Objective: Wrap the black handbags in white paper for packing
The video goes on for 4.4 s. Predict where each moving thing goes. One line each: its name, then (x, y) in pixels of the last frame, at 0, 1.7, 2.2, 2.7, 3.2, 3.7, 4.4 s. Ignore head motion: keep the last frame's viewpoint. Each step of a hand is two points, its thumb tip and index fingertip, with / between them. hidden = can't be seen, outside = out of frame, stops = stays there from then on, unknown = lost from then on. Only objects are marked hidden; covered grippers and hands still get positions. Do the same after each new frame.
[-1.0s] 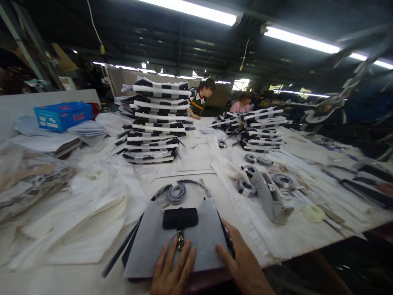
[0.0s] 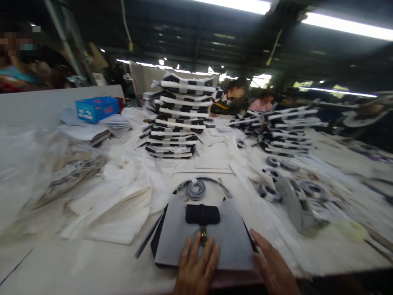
white foam stick: hidden hidden hidden hidden (233, 143) (243, 152) (206, 274)

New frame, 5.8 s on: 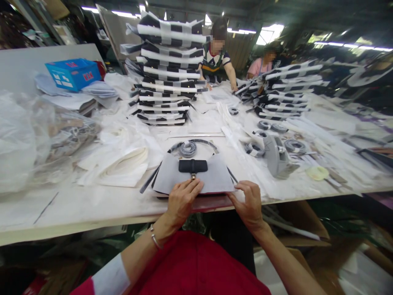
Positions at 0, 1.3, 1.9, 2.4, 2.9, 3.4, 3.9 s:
black handbag with white paper cover: (193, 175) (190, 174) (189, 171) (191, 170) (187, 169) (188, 168) (185, 172)
right hand: (228, 191)/(233, 186) (212, 194)/(205, 183) (208, 189)/(201, 181) (226, 198)/(223, 196) (209, 183)/(209, 181) (210, 182)/(208, 181) (205, 178)/(204, 181)

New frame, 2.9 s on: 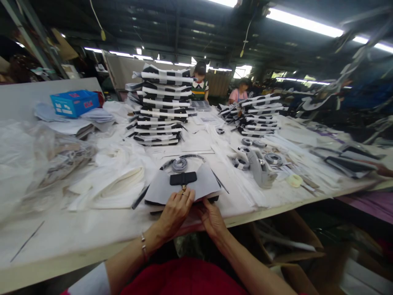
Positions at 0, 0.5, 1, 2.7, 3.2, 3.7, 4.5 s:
white paper strip: hidden hidden hidden hidden hidden (245, 168) (242, 189)
right hand: (204, 196)/(204, 194) (205, 194)/(203, 194) (200, 191)/(199, 196) (236, 153)/(231, 151) (225, 153)/(220, 153) (253, 155)/(249, 153) (245, 178)/(252, 182)

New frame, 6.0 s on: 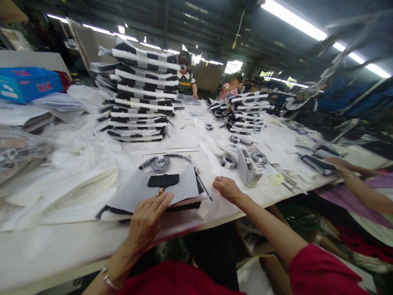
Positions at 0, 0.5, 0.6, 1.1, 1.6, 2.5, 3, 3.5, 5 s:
black handbag with white paper cover: (160, 190) (162, 192) (162, 192) (162, 192) (162, 192) (155, 183) (148, 176) (161, 187) (166, 189)
white foam stick: hidden hidden hidden hidden hidden hidden (162, 175) (181, 199) hidden
white paper strip: (208, 197) (244, 208) (262, 223) (230, 197) (225, 199) (220, 191) (216, 226) (200, 217) (187, 193)
left hand: (155, 209)/(171, 195) (162, 210)/(176, 200) (162, 210)/(175, 200) (161, 210)/(176, 200) (162, 211)/(176, 200) (149, 199)/(159, 184) (142, 192)/(142, 179) (160, 204)/(171, 193) (170, 207)/(178, 195)
right hand: (216, 185)/(215, 189) (246, 189)/(248, 192) (250, 189)/(253, 193) (218, 168)/(217, 167) (213, 173)/(206, 171) (219, 152)/(217, 157) (174, 175)/(174, 178) (201, 163)/(202, 165) (182, 173)/(182, 174)

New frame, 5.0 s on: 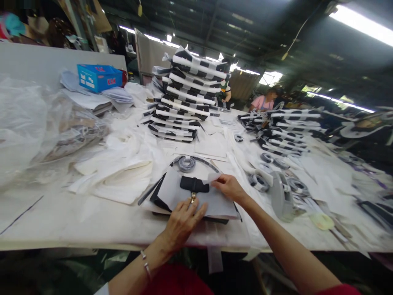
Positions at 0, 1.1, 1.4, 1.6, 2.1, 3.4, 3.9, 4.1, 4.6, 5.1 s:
white paper strip: (214, 205) (208, 204) (208, 202) (209, 200) (206, 204) (206, 208) (208, 208) (207, 207) (207, 205) (207, 200)
left hand: (196, 214)/(205, 204) (196, 215)/(203, 208) (195, 216)/(205, 208) (196, 217)/(205, 209) (194, 215)/(206, 203) (204, 222)/(209, 218) (205, 220)/(209, 215) (204, 221)/(207, 217) (203, 219)/(207, 217) (199, 225)/(205, 221)
right hand: (212, 182)/(211, 183) (213, 246)/(204, 245) (203, 263)/(200, 262) (210, 224)/(211, 209) (207, 215)/(207, 210) (214, 252)/(205, 247) (216, 238)/(207, 240) (215, 233)/(206, 234) (207, 241)/(201, 246) (211, 216)/(209, 220)

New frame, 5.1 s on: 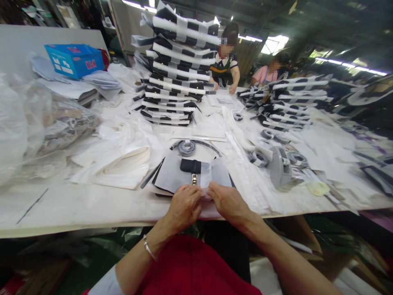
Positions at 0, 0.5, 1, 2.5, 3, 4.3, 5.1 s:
piece of clear tape: hidden hidden hidden (290, 169) (303, 185) (202, 179) (204, 182)
left hand: (200, 201)/(205, 197) (204, 189)/(202, 195) (202, 193)/(206, 191) (204, 197)/(212, 192) (203, 197)/(211, 192) (204, 199)/(211, 193) (205, 200)/(211, 193)
right hand: (211, 192)/(210, 196) (209, 183)/(212, 188) (206, 183)/(209, 186) (294, 162)/(293, 164) (308, 183)/(309, 188) (207, 187)/(206, 182) (211, 182)/(206, 180)

